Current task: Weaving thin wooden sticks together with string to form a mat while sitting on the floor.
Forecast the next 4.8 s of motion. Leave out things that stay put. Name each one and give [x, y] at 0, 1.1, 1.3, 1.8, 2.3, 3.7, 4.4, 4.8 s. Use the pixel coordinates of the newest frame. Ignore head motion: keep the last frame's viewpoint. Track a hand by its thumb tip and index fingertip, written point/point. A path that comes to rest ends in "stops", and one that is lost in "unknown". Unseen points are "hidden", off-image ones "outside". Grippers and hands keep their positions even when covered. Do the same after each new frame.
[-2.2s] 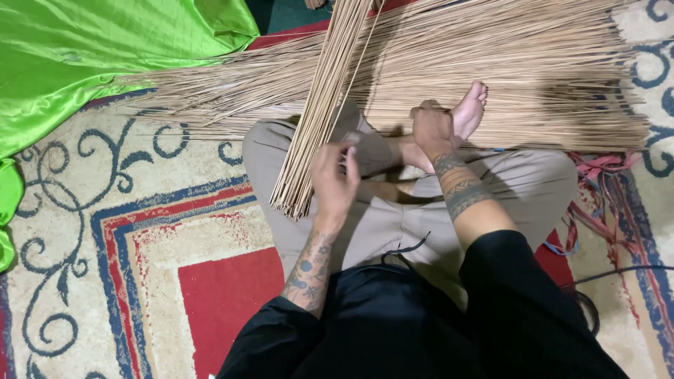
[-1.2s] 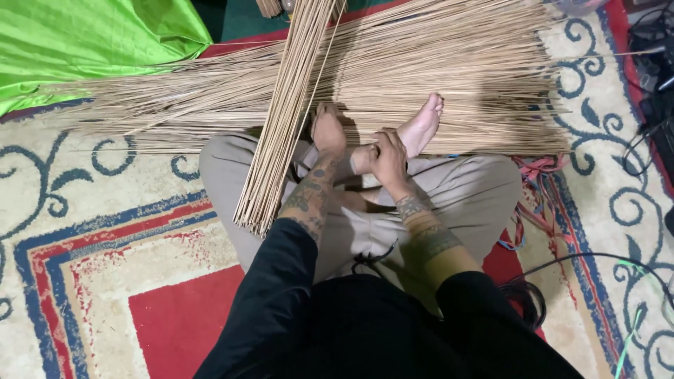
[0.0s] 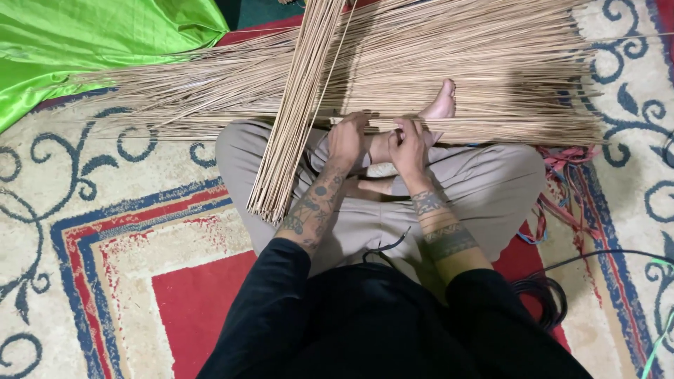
small bunch of wooden sticks: [442, 124] [429, 156] stops
thin wooden stick: hidden [519, 185] [507, 166] [540, 184] [439, 163] [408, 178] [389, 153] [346, 165]
left hand: [360, 123]/[371, 117] [414, 163]/[423, 160] [393, 156]/[402, 151] [358, 148]/[360, 131] [277, 138]/[287, 131] [368, 155]/[350, 154] [258, 146]/[261, 132] [368, 165]/[368, 157]
right hand: [392, 134]/[394, 121] [433, 150]/[421, 153] [529, 153]/[521, 149] [542, 168]/[526, 173] [462, 152]/[443, 154] [394, 163]/[383, 157] [460, 152]/[448, 147] [399, 162]/[390, 157]

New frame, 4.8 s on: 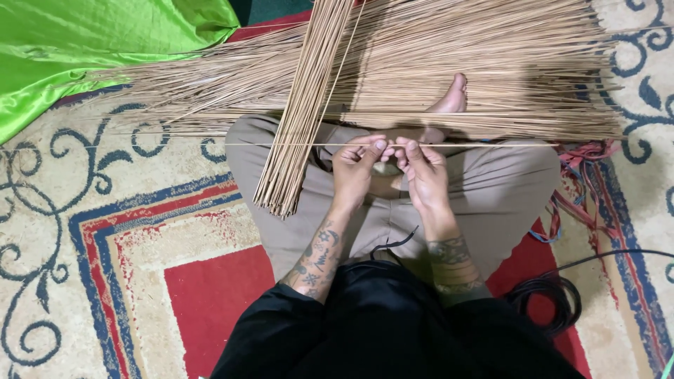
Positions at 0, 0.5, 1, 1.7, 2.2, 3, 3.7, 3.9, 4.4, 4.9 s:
thin wooden stick: [358, 145] [276, 126] [478, 37] [483, 73] hidden hidden hidden hidden hidden hidden
thin wooden stick: hidden hidden hidden hidden hidden hidden hidden hidden [449, 127] [415, 134]
left hand: [380, 144]/[380, 137] [302, 127]/[298, 121] [325, 130]/[326, 124] [370, 205]/[368, 190] [295, 142]/[279, 128] [378, 172]/[380, 164] [376, 174]/[378, 165] [377, 163]/[378, 153] [320, 137]/[322, 125] [294, 139]/[302, 123]
right hand: [411, 143]/[402, 138] [417, 150]/[420, 133] [441, 146]/[436, 139] [460, 85]/[450, 80] [395, 136]/[397, 124] [433, 119]/[437, 113] unknown

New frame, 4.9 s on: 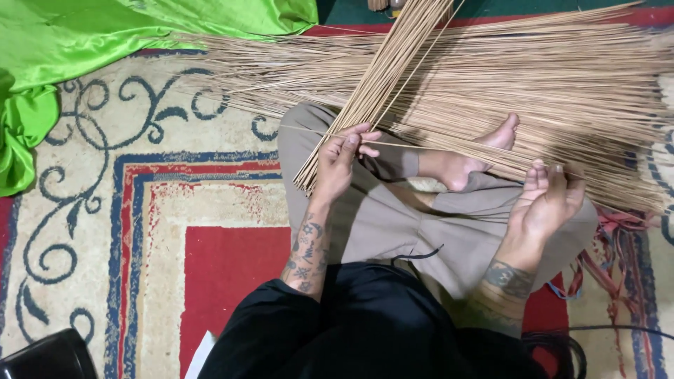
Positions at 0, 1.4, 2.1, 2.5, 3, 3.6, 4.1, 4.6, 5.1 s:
thin wooden stick: [474, 156] [312, 140] [308, 130] [308, 128] [287, 124] [640, 26] [537, 18] [543, 11] [384, 17]
left hand: [355, 135]/[366, 121] [387, 147]/[398, 143] [350, 136]/[360, 131] [358, 140]/[362, 130] [326, 128]/[336, 127] [352, 141]/[349, 118] [440, 195]/[452, 198] [419, 178]/[427, 173] [333, 147]/[327, 139]
right hand: [559, 165]/[571, 165] [478, 155]/[474, 151] [510, 159]/[511, 158] [508, 165]/[519, 161] [468, 170]/[518, 155] [544, 173]/[533, 166] [465, 152]/[466, 139] [441, 157]/[440, 148] [461, 149]/[462, 139]

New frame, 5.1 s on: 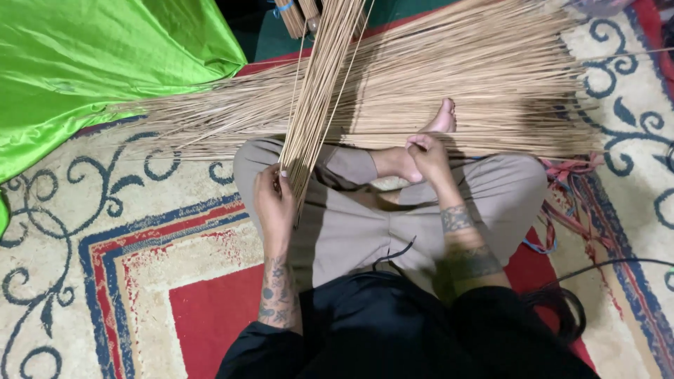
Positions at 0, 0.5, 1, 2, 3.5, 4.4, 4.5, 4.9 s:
thick bundle of wooden sticks: [314, 109] [314, 109] [314, 109] [314, 109] [309, 91] stops
thin wooden stick: hidden hidden hidden [528, 182] [547, 177] [538, 172] [535, 165] [490, 143]
left hand: [285, 173]/[279, 167] [376, 155]/[372, 145] [378, 142]/[378, 141] [385, 164]/[387, 142] [328, 134]/[281, 99] [391, 128]/[394, 121] [404, 139]/[406, 135] [388, 143]/[388, 130]
right hand: [408, 147]/[406, 138] [407, 149]/[408, 145] [415, 144]/[421, 140] [427, 157]/[418, 154] [452, 156]/[442, 152] [539, 162]/[518, 159] [505, 151]/[486, 150] [443, 136]/[425, 135]

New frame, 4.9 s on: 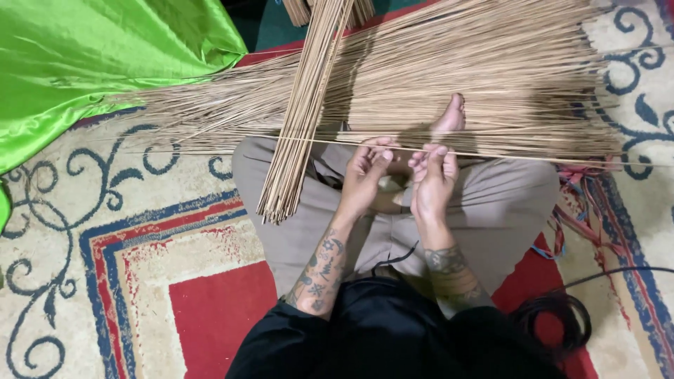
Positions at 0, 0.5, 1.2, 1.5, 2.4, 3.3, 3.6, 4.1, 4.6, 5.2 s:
thin wooden stick: [495, 157] [456, 158] [448, 164] [450, 167] [401, 140] [308, 138] [301, 136] [288, 136] [266, 141] [248, 140]
left hand: [388, 155]/[388, 141] [358, 151]/[362, 129] [388, 163]/[394, 154] [391, 161]/[392, 154] [363, 141]/[370, 142] [373, 148]/[384, 142] [375, 144]/[383, 137] [343, 135]/[351, 131] [380, 144]/[389, 143] [384, 146]/[396, 150]
right hand: [446, 148]/[428, 146] [448, 152]/[435, 147] [420, 157]/[408, 153] [415, 158]/[403, 154] [437, 134]/[428, 131] [426, 136]/[409, 140] [422, 135]/[407, 141] [452, 131]/[433, 128] [420, 138]/[405, 136] [423, 141]/[409, 137]

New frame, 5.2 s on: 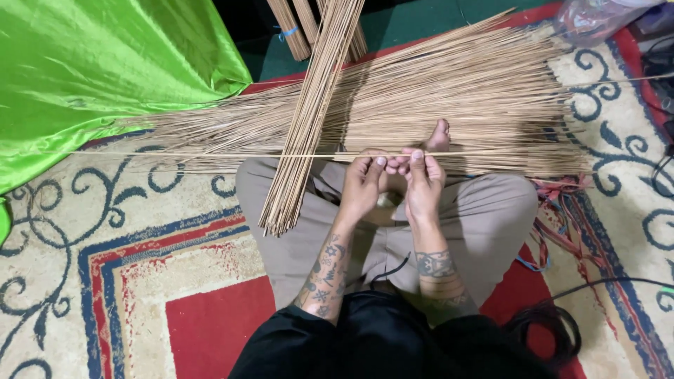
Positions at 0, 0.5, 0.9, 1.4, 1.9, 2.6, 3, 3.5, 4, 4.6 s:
thin wooden stick: [258, 156] [223, 159] [234, 151] [220, 144] [210, 142] [205, 139] [203, 194] [231, 55] outside [411, 24]
left hand: [382, 161]/[392, 164] [362, 162]/[375, 166] [343, 153]/[355, 156] [376, 158]/[377, 150] [386, 169]/[390, 155] [381, 167]/[384, 161] [389, 174]/[394, 174] [370, 159]/[385, 161] [416, 177]/[424, 180] [371, 182]/[378, 186]
right hand: [416, 157]/[404, 154] [461, 156]/[448, 149] [480, 149]/[475, 145] [449, 151]/[444, 156] [419, 160]/[413, 161] [418, 162]/[408, 163] [427, 166]/[417, 172] [455, 171]/[453, 176] [439, 135]/[433, 119] [394, 118]/[387, 113]

